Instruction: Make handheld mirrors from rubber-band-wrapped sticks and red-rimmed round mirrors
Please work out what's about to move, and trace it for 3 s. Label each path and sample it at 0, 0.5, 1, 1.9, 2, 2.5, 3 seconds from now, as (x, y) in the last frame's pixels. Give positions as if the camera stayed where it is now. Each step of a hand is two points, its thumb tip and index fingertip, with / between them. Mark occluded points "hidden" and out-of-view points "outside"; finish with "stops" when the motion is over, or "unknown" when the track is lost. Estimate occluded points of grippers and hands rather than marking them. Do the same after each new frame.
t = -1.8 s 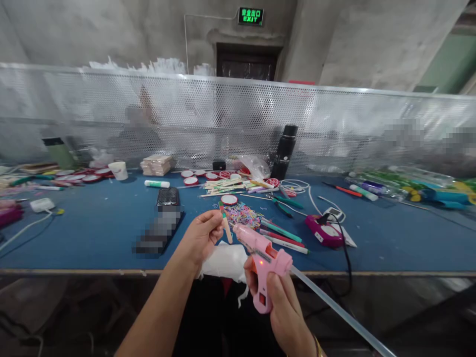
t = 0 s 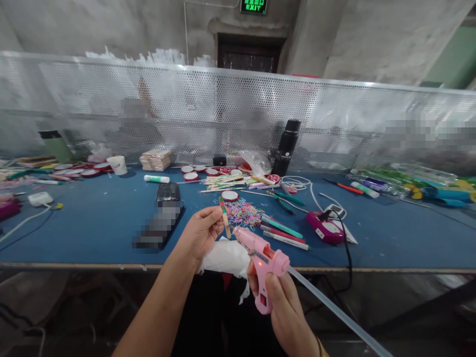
pink hot glue gun: (264, 256) (265, 251) (263, 254) (267, 265) (270, 260) (261, 245) (260, 249)
right hand: (267, 273)/(248, 267) (269, 269)/(248, 262) (265, 271)/(246, 267) (273, 287)/(252, 280) (275, 282)/(252, 275) (264, 263)/(243, 259) (264, 267)/(246, 262)

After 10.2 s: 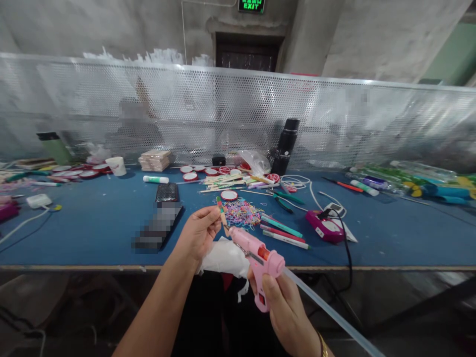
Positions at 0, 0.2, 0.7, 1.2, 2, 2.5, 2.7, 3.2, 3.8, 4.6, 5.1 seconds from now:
pink hot glue gun: (260, 256) (261, 258) (288, 261) (386, 227) (370, 238) stops
red-rimmed round mirror: (228, 194) (228, 194) (228, 194) (228, 194) (228, 194) (228, 194) (228, 194) (225, 196) (232, 186) (237, 213) (239, 220)
left hand: (223, 210)/(220, 211) (222, 209)/(220, 211) (221, 206)/(220, 208) (221, 205)/(219, 207) (220, 204)/(221, 204) (220, 205)/(219, 209) (221, 207)/(219, 210) (215, 204)/(218, 206) (214, 203)/(216, 203) (221, 205)/(224, 207) (223, 208)/(227, 210)
right hand: (263, 276)/(248, 278) (264, 276)/(248, 281) (285, 279)/(276, 272) (396, 243)/(390, 227) (384, 243)/(373, 233) (339, 222)/(338, 214) (257, 207)/(258, 199) (224, 197)/(234, 190) (228, 195)/(239, 179) (235, 222)/(241, 205) (221, 204)/(214, 204)

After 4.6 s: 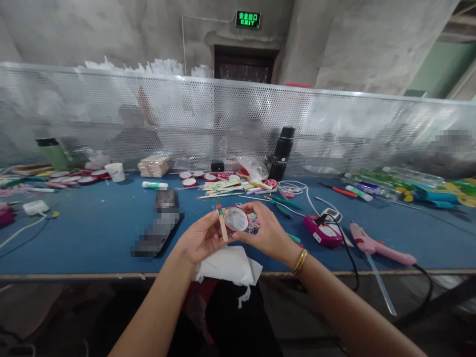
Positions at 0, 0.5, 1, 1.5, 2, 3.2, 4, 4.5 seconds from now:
rubber-band-wrapped wooden stick: (222, 223) (224, 227) (224, 220) (249, 184) (241, 196) (238, 200) stops
red-rimmed round mirror: (237, 219) (239, 226) (240, 226) (227, 210) (238, 218) stops
left hand: (221, 211)/(224, 213) (223, 215)/(227, 216) (225, 211)/(230, 215) (230, 214)/(222, 202) (233, 215)/(229, 215) (227, 211)/(226, 210) stops
right hand: (235, 228)/(241, 211) (221, 210)/(215, 210) (228, 205)/(228, 206) (255, 175)/(256, 180) (242, 188)/(244, 190) (236, 196)/(238, 199) stops

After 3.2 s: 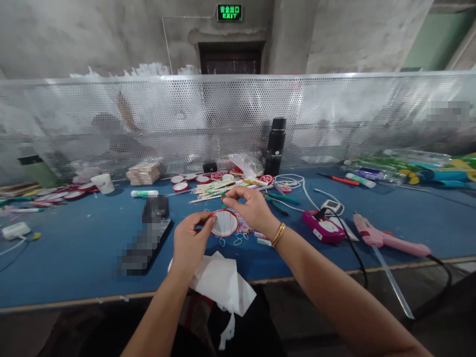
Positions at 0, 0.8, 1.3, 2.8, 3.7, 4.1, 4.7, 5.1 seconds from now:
rubber-band-wrapped wooden stick: (225, 204) (225, 206) (224, 206) (218, 204) (219, 204) (216, 203) (211, 201) (211, 199)
red-rimmed round mirror: (224, 223) (224, 222) (224, 223) (220, 221) (220, 222) (218, 221) (215, 219) (215, 217)
left hand: (215, 217)/(215, 216) (216, 217)/(216, 217) (215, 218)/(216, 218) (213, 216)/(213, 218) (213, 216)/(214, 217) (212, 215)/(212, 216) (208, 213)/(207, 214) (207, 210)/(209, 209)
right hand: (223, 200)/(226, 203) (223, 201)/(226, 204) (222, 203)/(226, 206) (219, 215)/(218, 201) (222, 218)/(218, 195) (219, 214)/(217, 194) (222, 213)/(222, 212) (223, 211)/(222, 211)

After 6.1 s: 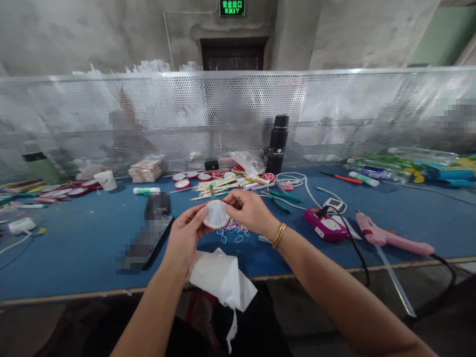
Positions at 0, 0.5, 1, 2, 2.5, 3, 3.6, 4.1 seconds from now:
rubber-band-wrapped wooden stick: (213, 196) (227, 179) (229, 177) (224, 185) (222, 186) (211, 195) (225, 203) (231, 208)
red-rimmed round mirror: (216, 214) (226, 197) (228, 194) (225, 202) (223, 202) (216, 213) (225, 222) (229, 227)
white tissue: (222, 279) (222, 279) (222, 279) (196, 258) (202, 256) (198, 259) stops
left hand: (210, 208)/(209, 206) (178, 198)/(203, 199) (207, 209)/(204, 209) (199, 260)/(205, 238) (207, 234)/(205, 242) (206, 217)/(205, 227) (216, 217)/(214, 234) (220, 223)/(216, 239)
right hand: (225, 208)/(224, 209) (234, 195)/(235, 194) (238, 191)/(237, 193) (234, 197)/(233, 199) (233, 198)/(230, 197) (224, 205)/(225, 205) (232, 242)/(244, 215) (228, 237)/(236, 217)

